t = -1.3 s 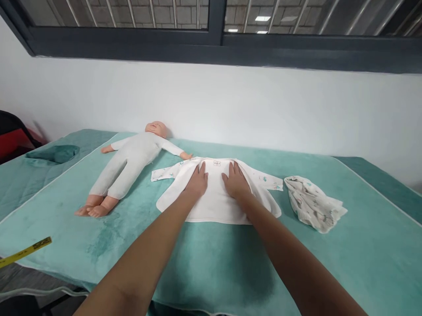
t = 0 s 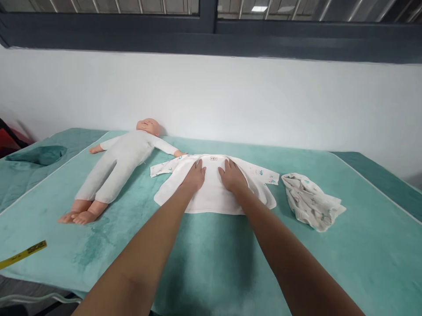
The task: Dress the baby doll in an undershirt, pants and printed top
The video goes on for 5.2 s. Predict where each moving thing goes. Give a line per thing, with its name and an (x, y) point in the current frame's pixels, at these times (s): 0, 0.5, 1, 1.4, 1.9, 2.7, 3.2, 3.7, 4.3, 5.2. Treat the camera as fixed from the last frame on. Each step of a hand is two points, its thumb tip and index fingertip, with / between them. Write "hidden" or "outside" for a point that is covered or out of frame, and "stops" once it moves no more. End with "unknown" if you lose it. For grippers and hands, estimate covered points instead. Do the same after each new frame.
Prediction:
left hand: (204, 168)/(200, 160) (205, 179)/(200, 171) (204, 196)/(203, 185) (203, 206)/(203, 195) (158, 183)/(153, 170) (156, 177)/(160, 169) (159, 175)/(161, 171) (159, 175)/(161, 171) (156, 174)/(155, 169) (154, 165)/(156, 161)
right hand: (220, 169)/(226, 161) (219, 176)/(223, 167) (215, 195)/(221, 181) (216, 209)/(219, 193) (215, 227)/(216, 206) (269, 184)/(275, 178) (274, 177)/(276, 175) (271, 172)/(270, 164) (271, 175)/(272, 173) (275, 174)/(275, 170)

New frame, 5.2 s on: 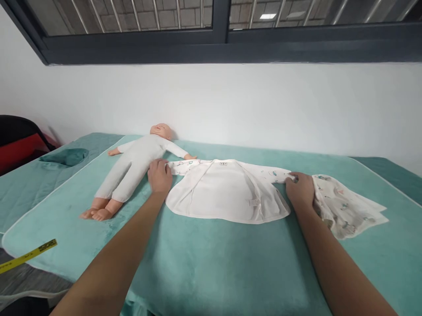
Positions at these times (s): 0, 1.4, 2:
left hand: (167, 168)/(168, 164) (176, 169)/(173, 163) (176, 171)/(172, 164)
right hand: (290, 180)/(289, 175) (277, 183)/(278, 176) (277, 182)/(277, 175)

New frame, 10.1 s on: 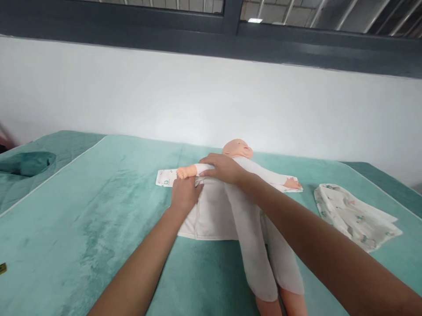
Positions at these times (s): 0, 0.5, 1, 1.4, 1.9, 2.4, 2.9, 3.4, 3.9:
baby doll with white cloth body: (245, 197) (248, 201) (259, 184) (245, 195) (251, 190) (234, 192) stops
white printed long-sleeved baby top: (213, 211) (215, 211) (218, 212) (218, 212) (224, 212) (272, 229) (248, 207) (236, 202) (235, 198)
left hand: (201, 186)/(199, 177) (189, 179)/(190, 177) (196, 176)/(194, 177) (199, 176)/(199, 177) (203, 183)/(200, 179) (215, 172)/(217, 169) (238, 196)/(235, 193) (223, 236)/(223, 225) (251, 244)/(250, 252)
right hand: (200, 173)/(198, 169) (200, 180)/(202, 175) (203, 182)/(210, 179) (245, 163)/(243, 166) (274, 177)/(267, 186) (254, 189)/(247, 186) (254, 187)/(246, 183) (254, 186)/(251, 190) (253, 185)/(247, 189)

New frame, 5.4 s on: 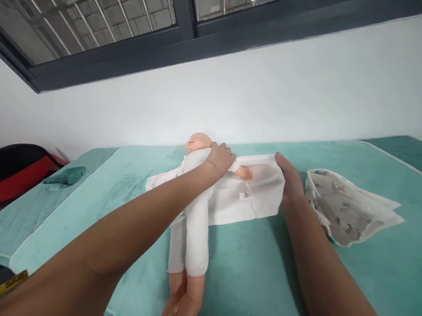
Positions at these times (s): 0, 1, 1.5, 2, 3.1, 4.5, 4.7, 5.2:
baby doll with white cloth body: (196, 190) (205, 190) stops
white printed long-sleeved baby top: hidden (206, 182) (203, 189) (201, 194) (203, 188) (211, 190) stops
white printed baby pants: (348, 207) (348, 207) (348, 207) (348, 207) (348, 207) (348, 207) (342, 197) (353, 211)
left hand: (220, 170)/(229, 165) (197, 158)/(202, 158) (196, 191)/(197, 184) (194, 205)/(194, 198) (187, 227)/(187, 212) (175, 213)/(182, 213) (178, 213)/(182, 213) (175, 223)/(178, 229)

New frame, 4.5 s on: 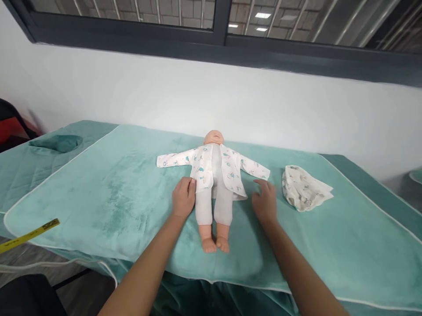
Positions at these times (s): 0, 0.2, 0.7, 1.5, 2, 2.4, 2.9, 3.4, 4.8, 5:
white printed baby pants: (305, 188) (305, 182) (310, 190) (225, 183) (207, 193) (226, 204) (213, 207) (219, 207) (209, 219) (207, 219)
left hand: (193, 182)/(195, 185) (194, 183)/(195, 185) (194, 189)/(194, 195) (210, 187)/(207, 173) (146, 132)/(159, 121) (230, 197)/(227, 172) (204, 131)/(208, 136) (211, 160)/(209, 169) (211, 172)/(218, 174) (216, 182)/(223, 186)
right hand: (259, 195)/(255, 183) (290, 196)/(298, 186) (306, 208)/(307, 206) (232, 167)/(231, 169) (237, 118)/(251, 134) (218, 128)/(233, 147) (203, 181)/(209, 174) (229, 146)/(249, 167) (222, 187)/(210, 193) (217, 203)/(207, 200)

